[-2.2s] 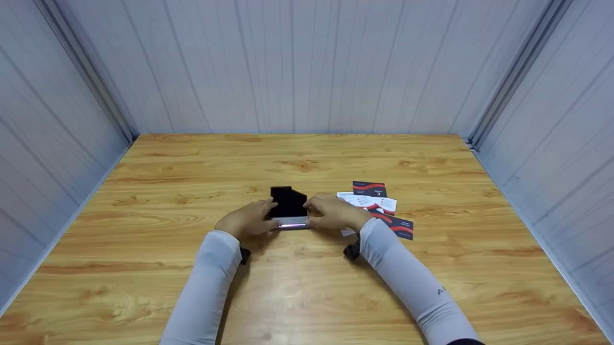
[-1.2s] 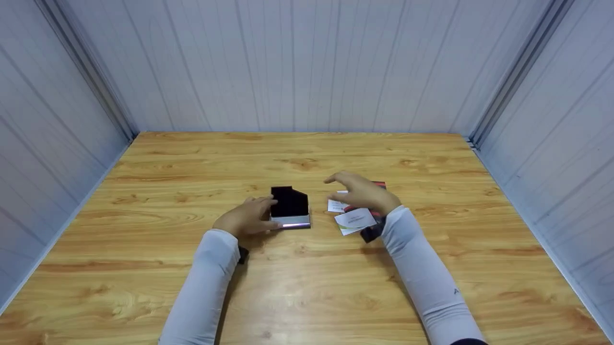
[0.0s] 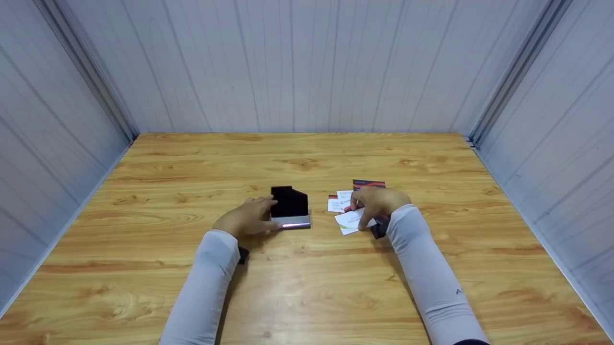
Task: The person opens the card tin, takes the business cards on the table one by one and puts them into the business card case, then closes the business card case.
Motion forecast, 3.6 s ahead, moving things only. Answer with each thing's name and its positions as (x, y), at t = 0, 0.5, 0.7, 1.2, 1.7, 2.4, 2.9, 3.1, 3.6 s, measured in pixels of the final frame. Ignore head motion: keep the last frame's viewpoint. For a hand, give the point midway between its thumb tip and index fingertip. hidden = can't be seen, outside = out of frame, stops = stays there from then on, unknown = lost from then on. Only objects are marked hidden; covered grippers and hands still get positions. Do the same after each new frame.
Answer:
white business card with green curve: (354, 221) (356, 220) (356, 220) (354, 214) (338, 203) (302, 195) (291, 200) (290, 201) (290, 205)
right hand: (353, 219) (357, 214) (358, 212) (357, 203) (342, 192) (311, 186) (300, 190) (299, 191) (298, 195)

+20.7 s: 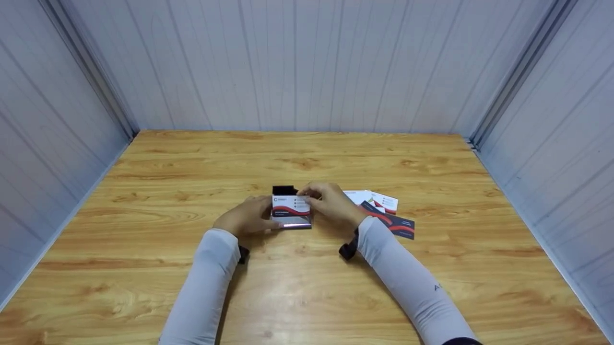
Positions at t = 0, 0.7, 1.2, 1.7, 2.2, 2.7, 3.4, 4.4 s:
right hand: (298, 196) (298, 202) (298, 208) (297, 210) (301, 207) (329, 197) (370, 208) (370, 213)

